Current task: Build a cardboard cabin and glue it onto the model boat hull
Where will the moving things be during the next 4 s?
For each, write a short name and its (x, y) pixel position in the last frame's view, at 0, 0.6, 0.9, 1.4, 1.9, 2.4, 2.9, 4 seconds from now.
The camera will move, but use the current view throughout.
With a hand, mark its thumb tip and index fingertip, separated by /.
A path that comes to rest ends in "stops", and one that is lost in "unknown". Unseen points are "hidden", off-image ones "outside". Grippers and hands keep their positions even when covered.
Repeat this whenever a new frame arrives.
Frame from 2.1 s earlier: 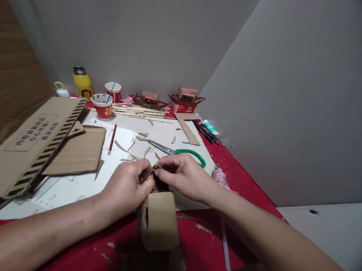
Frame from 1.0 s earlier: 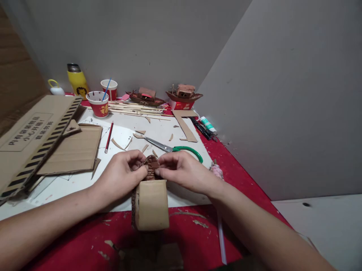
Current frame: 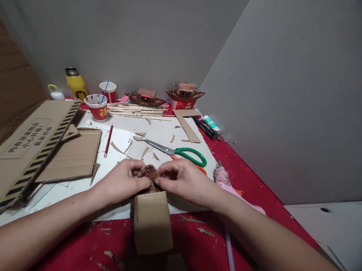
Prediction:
cardboard model boat with plain cabin: (152, 216) (151, 220) (155, 221) (156, 217) (155, 195) (145, 198) (147, 203) (135, 159)
left hand: (152, 183)/(155, 183) (150, 188)/(154, 188) (154, 186)/(156, 186) (158, 181)/(158, 183) (148, 154)/(164, 164) (144, 155)/(156, 169) (146, 158)/(156, 170) (117, 134)/(132, 130)
right hand: (160, 184)/(158, 188) (161, 185)/(159, 190) (161, 185)/(160, 189) (161, 180)/(159, 185) (162, 162)/(161, 165) (165, 162)/(155, 152) (167, 161)/(153, 158) (144, 199)/(145, 153)

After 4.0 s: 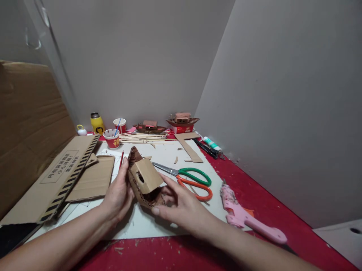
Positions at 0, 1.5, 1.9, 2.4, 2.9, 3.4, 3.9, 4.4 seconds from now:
cardboard model boat with plain cabin: (144, 178) (159, 165) (161, 211) (166, 216) (165, 213) (152, 183) (152, 175) (153, 174)
scissors with green and orange handles: (178, 173) (178, 173) (178, 173) (178, 173) (179, 172) (179, 171) (183, 166) (183, 166)
left hand: (130, 158)/(141, 155) (143, 168)/(143, 160) (143, 176)/(142, 181) (154, 211)/(153, 206) (153, 215)/(165, 204) (143, 186)/(145, 180) (145, 181)/(143, 169) (143, 179)/(145, 167)
right hand: (152, 210)/(152, 173) (182, 168)/(173, 153) (182, 185)/(168, 176) (183, 178)/(176, 170) (193, 178)/(189, 175) (189, 175)/(188, 174) (220, 179)/(217, 177) (250, 226)/(239, 214)

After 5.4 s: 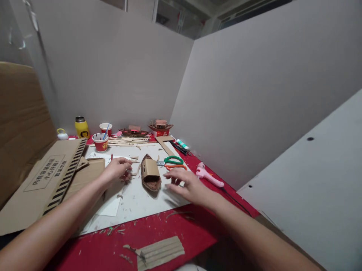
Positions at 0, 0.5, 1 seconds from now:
cardboard model boat with plain cabin: (150, 172) (159, 169) (165, 167)
right hand: (168, 182)/(163, 175) (169, 193)/(161, 189) (176, 194)/(170, 189)

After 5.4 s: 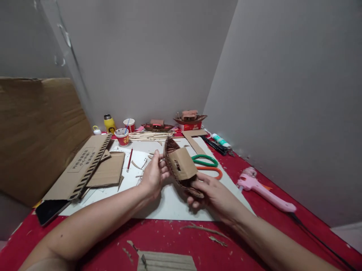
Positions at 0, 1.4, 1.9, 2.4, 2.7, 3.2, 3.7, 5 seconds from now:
cardboard model boat with plain cabin: (182, 167) (170, 173) (172, 172) (172, 176) (173, 178) (174, 178) (177, 181) (178, 179)
left hand: (158, 150)/(169, 154) (131, 157)/(133, 152) (158, 161)/(159, 157) (162, 170)/(161, 162) (167, 175)/(161, 161) (170, 175)/(163, 163) (171, 178)/(163, 167) (171, 179)/(167, 165)
right hand: (184, 181)/(182, 179) (192, 169)/(189, 167) (194, 173)/(188, 169) (198, 172)/(192, 166) (199, 172)/(194, 166) (194, 192)/(184, 180) (181, 197)/(174, 184) (182, 196)/(173, 186)

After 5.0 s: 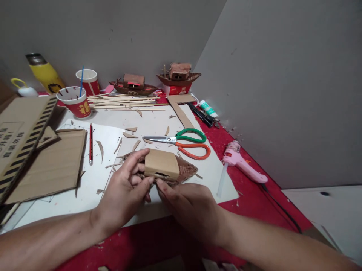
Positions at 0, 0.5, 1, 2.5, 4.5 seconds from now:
cardboard model boat with plain cabin: (162, 166) (162, 162) (158, 162) (160, 158) (161, 157)
scissors with green and orange handles: (175, 140) (175, 140) (174, 140) hidden (220, 198)
right hand: (170, 194)/(157, 182) (163, 184)/(156, 173) (191, 146)/(185, 138) unknown

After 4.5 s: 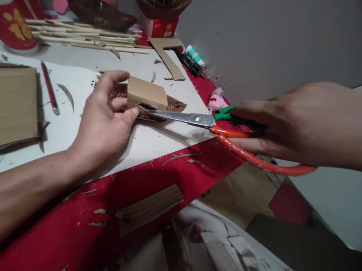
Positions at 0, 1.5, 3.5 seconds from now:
scissors with green and orange handles: (213, 122) (219, 115) (208, 156)
left hand: (138, 114)/(134, 78) (140, 115)/(139, 82) (138, 105)/(125, 74)
right hand: (237, 143)/(237, 127) (241, 132)/(256, 118) (227, 166)/(223, 200)

